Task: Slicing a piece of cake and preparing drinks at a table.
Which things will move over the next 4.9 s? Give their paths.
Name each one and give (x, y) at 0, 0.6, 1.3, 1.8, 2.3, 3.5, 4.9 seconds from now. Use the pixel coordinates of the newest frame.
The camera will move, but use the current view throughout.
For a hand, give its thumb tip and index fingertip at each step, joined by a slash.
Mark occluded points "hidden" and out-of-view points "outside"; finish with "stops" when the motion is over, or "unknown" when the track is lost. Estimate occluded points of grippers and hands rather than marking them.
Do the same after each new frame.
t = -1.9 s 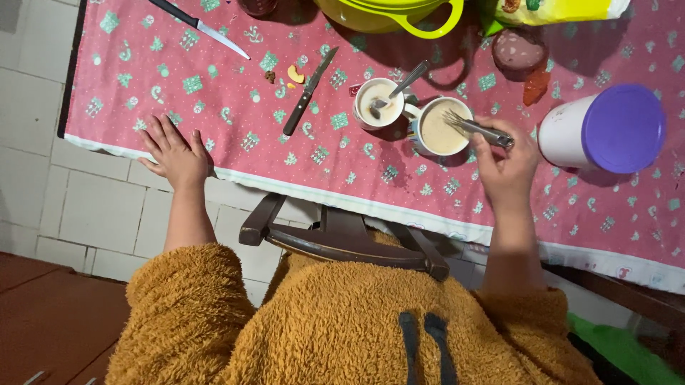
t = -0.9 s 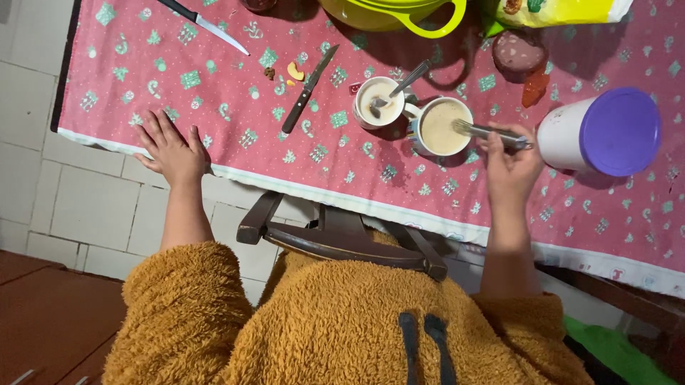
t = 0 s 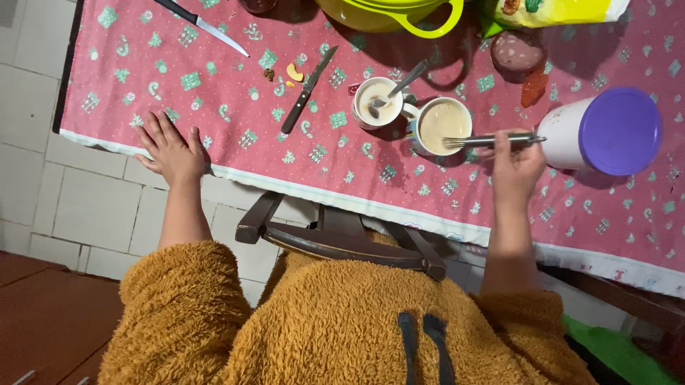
small metal whisk: (492, 140) (505, 137) (478, 152) (485, 143) (479, 145) (494, 131) (552, 134)
right hand: (497, 133)/(500, 131) (527, 138)/(527, 132) (484, 149)/(484, 141) (483, 150)/(486, 138) (479, 150)/(484, 139) (500, 130)/(502, 120) (565, 129)/(578, 121)

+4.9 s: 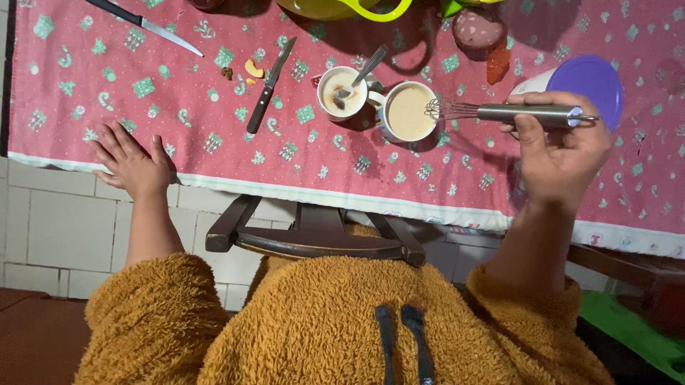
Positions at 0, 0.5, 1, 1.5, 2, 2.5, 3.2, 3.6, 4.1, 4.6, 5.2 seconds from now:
small metal whisk: (508, 112) (509, 113) (481, 105) (421, 105) (433, 107) (442, 113) (504, 110) (466, 100) (457, 101) (448, 102) (463, 108)
right hand: (521, 106)/(532, 98) (519, 107)/(531, 99) (486, 105)/(494, 98) (420, 108)/(422, 97) (431, 107)/(433, 98) (448, 107)/(451, 99) (521, 101)/(527, 100) (474, 94)/(478, 89) (451, 101)/(453, 94) (454, 103)/(457, 91) (470, 99)/(471, 90)

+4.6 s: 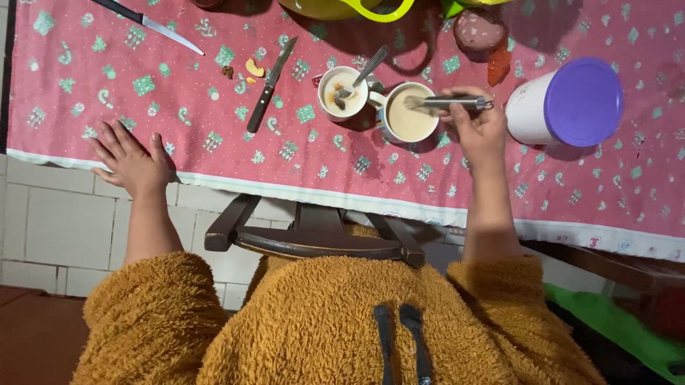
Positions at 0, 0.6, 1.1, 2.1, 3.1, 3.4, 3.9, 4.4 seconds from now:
small metal whisk: (449, 103) (464, 109) (463, 102) stops
metal spoon: (362, 76) (362, 76) (362, 76) (362, 76) (350, 86) (354, 97) (353, 91) (354, 91)
left hand: (157, 136)/(113, 120) (156, 136)/(113, 120) (165, 122)/(129, 107) (333, 71)/(332, 63) (297, 78)/(294, 74) (291, 85)/(289, 80) (287, 92)/(287, 89) (287, 98)/(285, 104)
right hand: (455, 104)/(458, 92) (471, 100)/(472, 92) (475, 92)/(483, 81) (394, 71)/(403, 56) (366, 74)/(364, 74) (369, 78)/(361, 82) (371, 75)/(364, 75) (371, 76)/(366, 75)

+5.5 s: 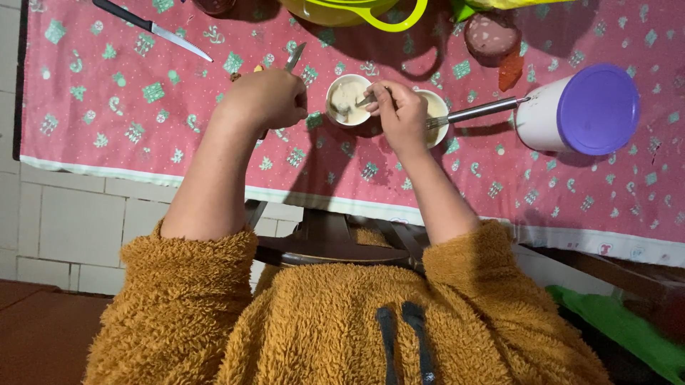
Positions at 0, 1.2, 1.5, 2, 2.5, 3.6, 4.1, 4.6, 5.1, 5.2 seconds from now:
right hand: (377, 86)/(371, 88) (383, 83)/(379, 84) (379, 86)/(374, 85) (383, 83)/(379, 81) (377, 86)/(370, 90) (384, 82)/(380, 80) (384, 83)/(377, 85) (389, 80)/(384, 79) stops

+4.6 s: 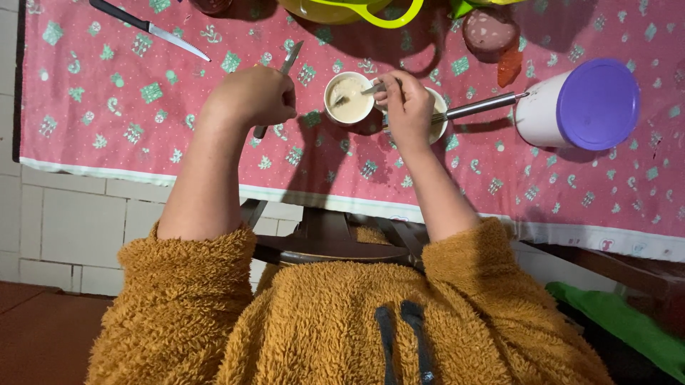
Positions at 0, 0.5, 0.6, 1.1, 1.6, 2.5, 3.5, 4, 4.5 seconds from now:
metal spoon: (364, 92) (365, 92) (364, 91) (366, 92) (378, 78) stops
left hand: (284, 113)/(283, 111) (285, 112)/(283, 112) (285, 112)/(283, 112) (282, 101)/(280, 99) (309, 95)/(307, 69) (503, 357)/(509, 355) outside outside (539, 383)/outside
right hand: (387, 77)/(381, 77) (387, 78)/(383, 77) (388, 76)/(384, 75) (381, 75)/(383, 66) (409, 93)/(417, 77) outside/(523, 377) outside (434, 336)/(443, 328) outside

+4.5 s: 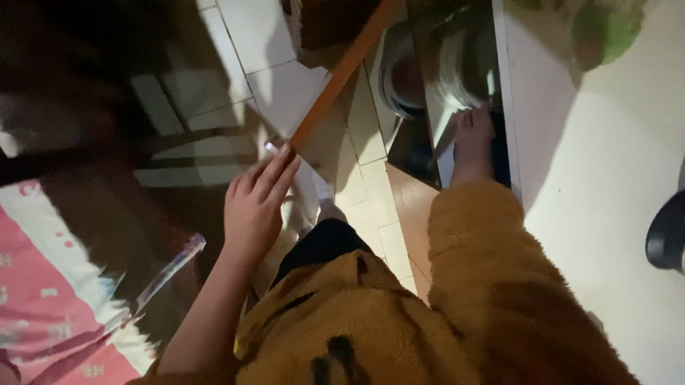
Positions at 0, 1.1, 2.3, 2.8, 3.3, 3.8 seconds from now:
white deep plate: (467, 70) (456, 122) (188, 304) outside outside outside
left hand: (275, 192)/(295, 160) (264, 181)/(276, 138) outside outside outside outside
right hand: (483, 104)/(473, 99) (456, 170)/(460, 161) (221, 292)/(218, 267) outside/(35, 369) outside outside

